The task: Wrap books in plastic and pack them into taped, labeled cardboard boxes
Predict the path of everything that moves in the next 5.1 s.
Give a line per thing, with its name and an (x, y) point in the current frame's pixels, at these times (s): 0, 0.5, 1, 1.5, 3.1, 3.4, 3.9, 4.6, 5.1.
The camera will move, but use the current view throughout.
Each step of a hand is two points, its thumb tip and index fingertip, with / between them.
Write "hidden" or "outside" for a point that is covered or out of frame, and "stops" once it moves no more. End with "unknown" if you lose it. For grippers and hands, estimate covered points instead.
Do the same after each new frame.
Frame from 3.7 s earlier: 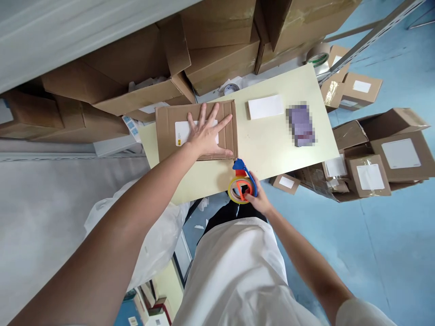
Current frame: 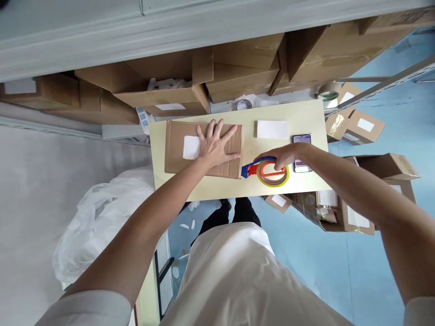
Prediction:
small taped cardboard box: hidden (205, 150) (203, 150) (203, 151) (206, 154) (212, 160) (210, 169) (211, 166) (204, 170)
blue and orange tape dispenser with yellow tape: (267, 171) (262, 159) (264, 166) (284, 174) outside stops
right hand: (275, 170)/(258, 163) (253, 149)/(244, 147) (246, 169)/(243, 166) (297, 186)/(285, 159) (234, 188)/(236, 160) (240, 172)/(241, 166) (244, 164)/(244, 164) (242, 169)/(245, 158) (238, 172)/(237, 154)

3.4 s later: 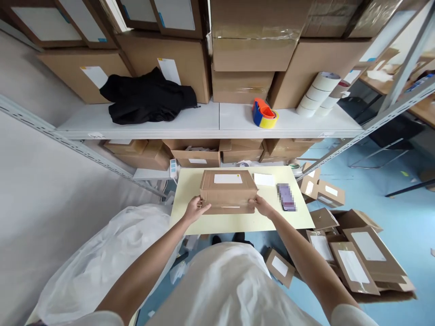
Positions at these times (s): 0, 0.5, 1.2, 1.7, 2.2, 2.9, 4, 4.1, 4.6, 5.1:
left hand: (209, 204)/(206, 203) (205, 193)/(205, 197) (209, 199)/(208, 190) (232, 192)/(233, 188) (239, 193)/(242, 197) (238, 194)/(239, 190) (230, 192)/(231, 190) (231, 190)/(233, 189) (246, 186)/(246, 178) (254, 180)/(250, 178)
right hand: (246, 199)/(246, 198) (249, 192)/(248, 195) (248, 197)/(248, 193) (247, 193)/(246, 183) (240, 188)/(238, 192) (244, 189)/(245, 194) (253, 196)/(256, 198) (256, 194)/(257, 197) (265, 188)/(261, 181) (267, 188)/(262, 186)

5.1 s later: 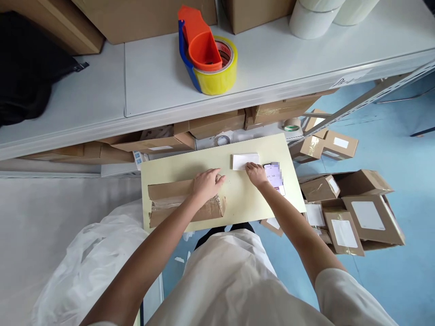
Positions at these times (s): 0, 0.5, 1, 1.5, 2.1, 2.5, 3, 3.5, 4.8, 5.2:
stack of white labels: (245, 161) (244, 161) (248, 164) (249, 170) (247, 167) (245, 165) (243, 160) (246, 161) stops
single white adhesive label: hidden hidden hidden (222, 147) (216, 163) (215, 162) (212, 150) (201, 187) (130, 288) (138, 278)
left hand: (223, 178)/(221, 172) (227, 176)/(223, 171) (237, 162)/(240, 163) (224, 155)/(215, 145) (230, 158)/(232, 163) (229, 155)/(230, 158) (215, 140)/(218, 141) (185, 196)/(187, 186) (129, 311)/(145, 297) (145, 302)/(153, 299)
right hand: (251, 172)/(245, 168) (250, 169)/(247, 169) (244, 167)/(242, 162) (241, 155)/(240, 156) (235, 159)/(234, 164) (235, 160)/(233, 158) (235, 160)/(235, 143) (216, 184)/(219, 171) (139, 310)/(142, 303) (153, 302)/(157, 296)

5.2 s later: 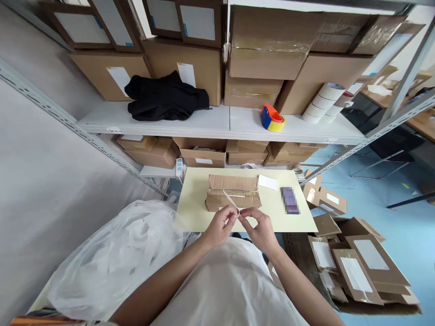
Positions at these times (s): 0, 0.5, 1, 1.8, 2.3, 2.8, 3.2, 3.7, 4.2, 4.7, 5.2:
single white adhesive label: (232, 202) (250, 203) (253, 197) (276, 195) (260, 184) (248, 187) (243, 207) (235, 191) stops
white label backing paper: hidden (246, 210) (239, 192) (216, 149) hidden hidden hidden hidden hidden hidden hidden
left hand: (237, 214)/(236, 220) (243, 206)/(241, 212) (230, 195)/(229, 199) (210, 149)/(212, 150) (252, 187)/(247, 181) (237, 184)/(232, 189) (227, 205)/(226, 210) (222, 189)/(218, 183) (222, 190)/(214, 182) (232, 196)/(233, 184) (209, 189)/(198, 179)
right hand: (241, 217)/(240, 218) (260, 211)/(260, 214) (270, 197)/(271, 201) (283, 197)/(282, 201) (267, 184)/(266, 190) (264, 186)/(269, 177) (257, 203)/(258, 212) (247, 191)/(250, 186) (247, 191)/(252, 188) (229, 199)/(234, 186) (253, 202)/(263, 191)

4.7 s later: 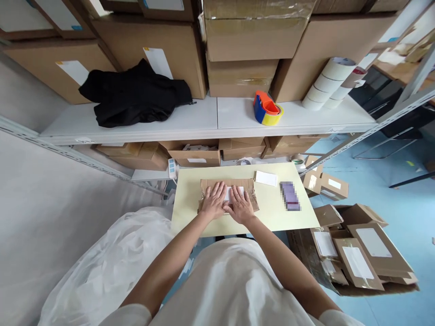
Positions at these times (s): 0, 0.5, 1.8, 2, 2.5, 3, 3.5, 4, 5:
small taped cardboard box: (228, 197) (227, 198) (232, 193) (229, 193) (236, 199) (297, 204) (349, 208) stops
single white adhesive label: (231, 194) (229, 195) (232, 193) (230, 192) (253, 201) (315, 201) (378, 202) hidden hidden
left hand: (227, 201)/(228, 186) (201, 195)/(189, 185) (212, 196)/(203, 190) (212, 194)/(205, 191) (237, 194)/(226, 188) unknown
right hand: (224, 205)/(229, 189) (250, 206)/(260, 192) (251, 193)/(258, 188) (248, 196)/(254, 188) (283, 215)/(285, 204) unknown

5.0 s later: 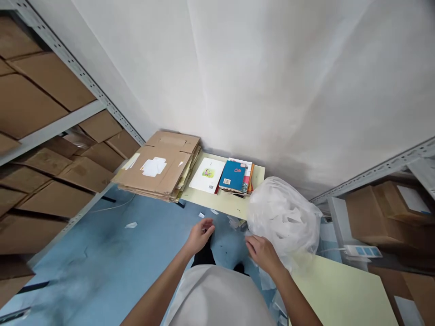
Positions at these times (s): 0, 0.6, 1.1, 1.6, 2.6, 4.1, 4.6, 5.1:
white and green illustrated book: (207, 175) (209, 175) (208, 178) (203, 163) (304, 302) outside outside outside
left hand: (215, 225)/(214, 222) (198, 182)/(194, 180) (200, 185)/(195, 183) (198, 171)/(201, 168) (274, 280)/(287, 275) outside outside outside
right hand: (249, 242)/(243, 243) (206, 193)/(214, 186) (207, 190)/(212, 186) (201, 178)/(204, 174) outside unknown

